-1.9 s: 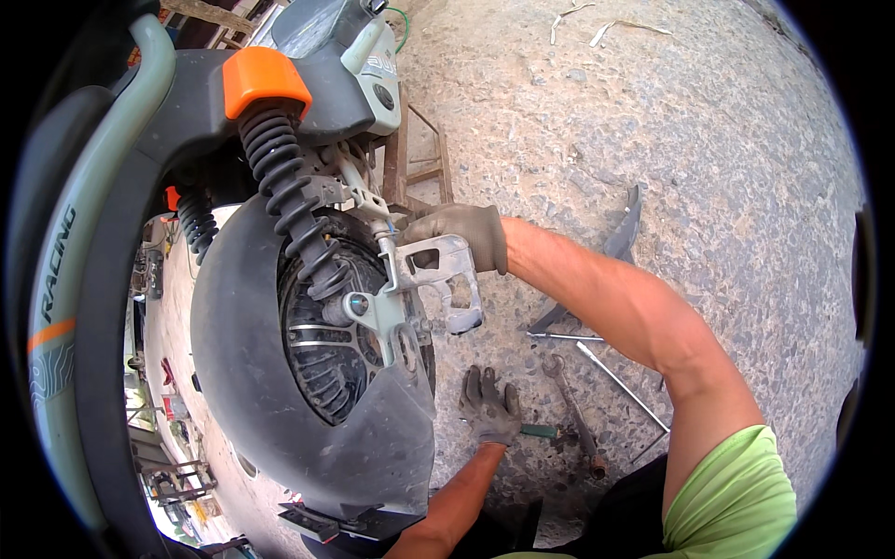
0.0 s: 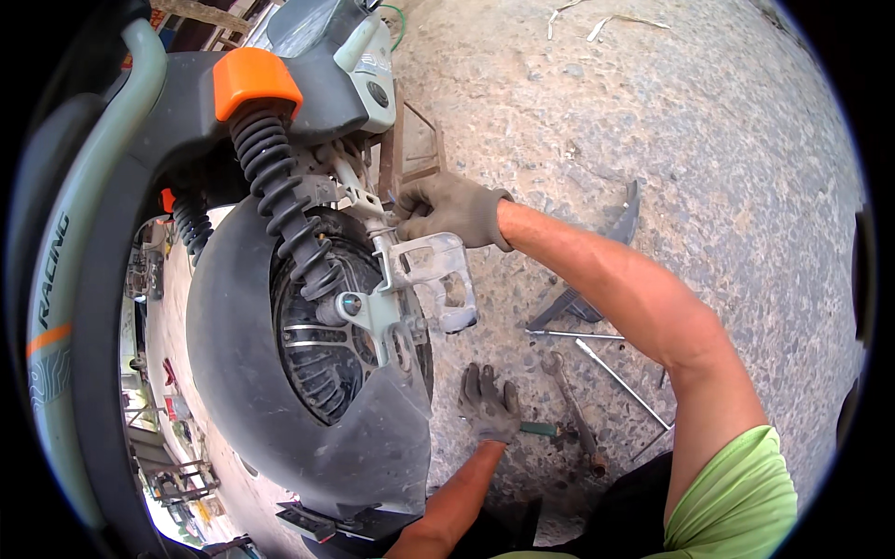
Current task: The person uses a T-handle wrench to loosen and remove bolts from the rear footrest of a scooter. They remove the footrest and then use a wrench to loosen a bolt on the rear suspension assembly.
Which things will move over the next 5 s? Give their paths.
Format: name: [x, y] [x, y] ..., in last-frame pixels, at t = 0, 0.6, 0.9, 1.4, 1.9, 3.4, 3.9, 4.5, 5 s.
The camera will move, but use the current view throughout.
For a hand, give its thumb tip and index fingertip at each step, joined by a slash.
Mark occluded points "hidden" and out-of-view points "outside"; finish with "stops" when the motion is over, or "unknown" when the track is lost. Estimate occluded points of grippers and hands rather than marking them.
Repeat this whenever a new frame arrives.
large metal wrench with socket end: [575, 411] [575, 411] [575, 411] [575, 411] [575, 411] [575, 409] [564, 406] [525, 373] [567, 394]
thin bent piece of wire: hidden hidden [370, 229] [385, 204] [500, 139] [537, 203] stops
left hand: [510, 383]/[489, 369] [511, 383]/[490, 370] [512, 382]/[490, 369] [511, 383]/[489, 369] [509, 383]/[489, 368] [576, 400]/[552, 404] [574, 389]/[560, 393] [550, 381]/[543, 356] [574, 427]/[588, 408]
right hand: [397, 239]/[403, 224] [403, 221]/[411, 208] [386, 231]/[380, 225] [389, 231]/[395, 213] [507, 151]/[513, 154] [600, 270]/[604, 256] [597, 314]/[605, 288] [558, 362]/[568, 332] [510, 344]/[514, 344]

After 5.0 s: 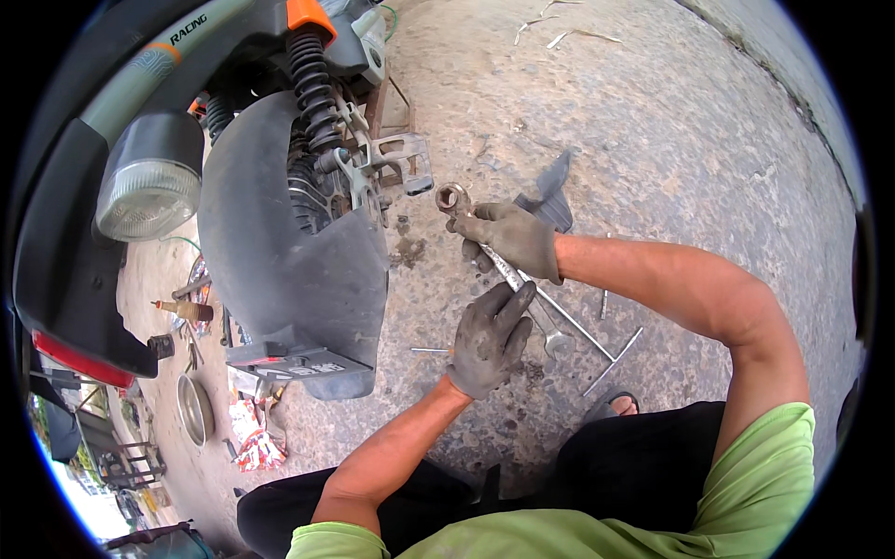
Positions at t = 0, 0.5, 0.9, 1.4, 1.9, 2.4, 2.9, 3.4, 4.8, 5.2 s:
large metal wrench with socket end: [505, 270] [463, 284] [439, 283] [411, 292] [427, 281] [425, 275] [420, 268] [413, 257] [413, 276] [414, 273]
gray rear fender with license plate: [284, 266] [284, 266] [272, 254] [264, 249] [265, 249] [273, 253] [287, 263] stops
left hand: [516, 320]/[526, 285] [423, 285]/[405, 262] [369, 289]/[363, 265] [361, 315]/[339, 285] [357, 305]/[346, 275] [385, 284]/[382, 262] [429, 301]/[403, 282] [452, 275]/[428, 270] [434, 284]/[448, 299] [440, 282]/[450, 300]
right hand: [455, 226]/[459, 239] [410, 235]/[416, 257] [398, 208]/[397, 237] [378, 194]/[375, 227] [386, 208]/[390, 244] [383, 222]/[392, 250] [422, 155]/[404, 175] [377, 140]/[376, 147] [382, 136]/[392, 147] [383, 141]/[387, 156]

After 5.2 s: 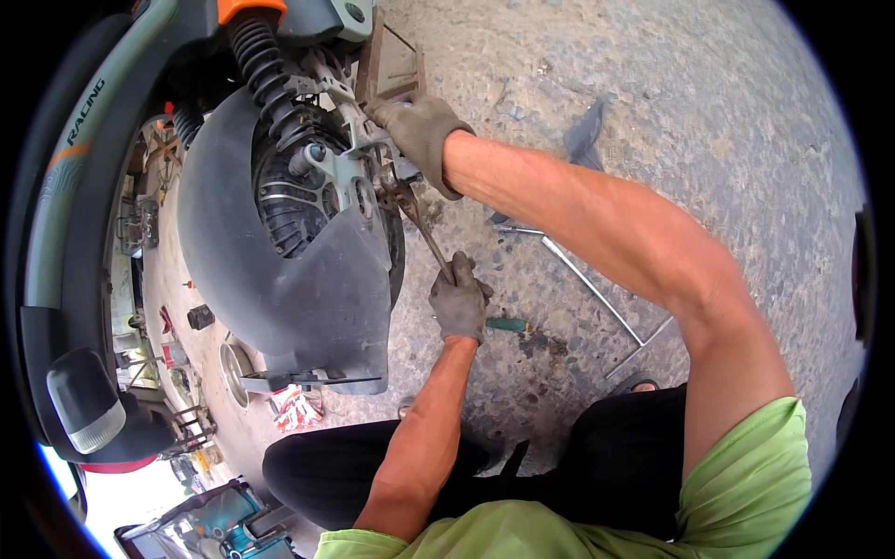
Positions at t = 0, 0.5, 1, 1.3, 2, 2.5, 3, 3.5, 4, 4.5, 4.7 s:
large metal wrench with socket end: [432, 243] [433, 248] [437, 248] [431, 244] [420, 253] [416, 259] [425, 257] [414, 267] [416, 273] [421, 291] [417, 294]
left hand: [460, 253]/[473, 269] [466, 254]/[472, 267] [469, 250]/[473, 264] [464, 250]/[470, 265] [450, 280]/[466, 293] [447, 285]/[455, 296] [451, 290]/[457, 298] [426, 312]/[450, 311] [427, 316]/[443, 312] [411, 329]/[400, 295] [397, 337]/[385, 286]
right hand: [374, 110]/[385, 122] [374, 108]/[390, 131] [370, 113]/[392, 134] [373, 106]/[394, 131] [373, 115]/[392, 123] [373, 117]/[398, 123] [380, 116]/[393, 115] [372, 115]/[403, 135] [394, 183]/[395, 169] [388, 189]/[398, 191] [387, 184]/[398, 196]

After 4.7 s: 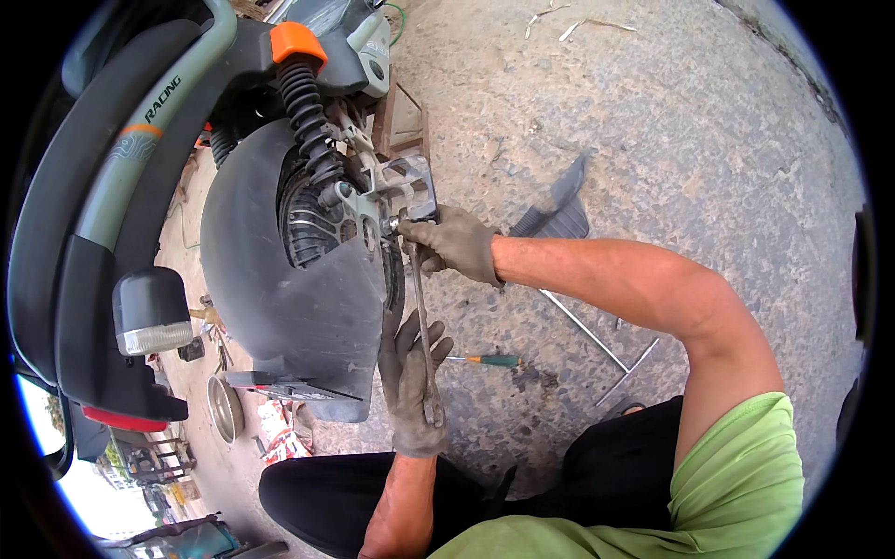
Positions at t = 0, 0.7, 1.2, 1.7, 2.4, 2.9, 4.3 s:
large metal wrench with socket end: [422, 321] [399, 321] [403, 319] [415, 317] [404, 316] [404, 316] hidden
gray rear fender with license plate: [285, 293] [301, 307] [301, 307] [301, 307] [301, 307] [301, 307] hidden
left hand: [407, 353]/[393, 314] [348, 372]/[400, 318] [357, 377]/[401, 328] [391, 431]/[416, 397] [422, 486]/[421, 445] [430, 487]/[430, 445] [625, 269]/[502, 82]
right hand: [399, 223]/[406, 236] [390, 216]/[394, 246] [392, 219]/[404, 247] [401, 217]/[409, 239] [399, 175]/[393, 203] [400, 178]/[403, 203] [400, 184]/[394, 209]

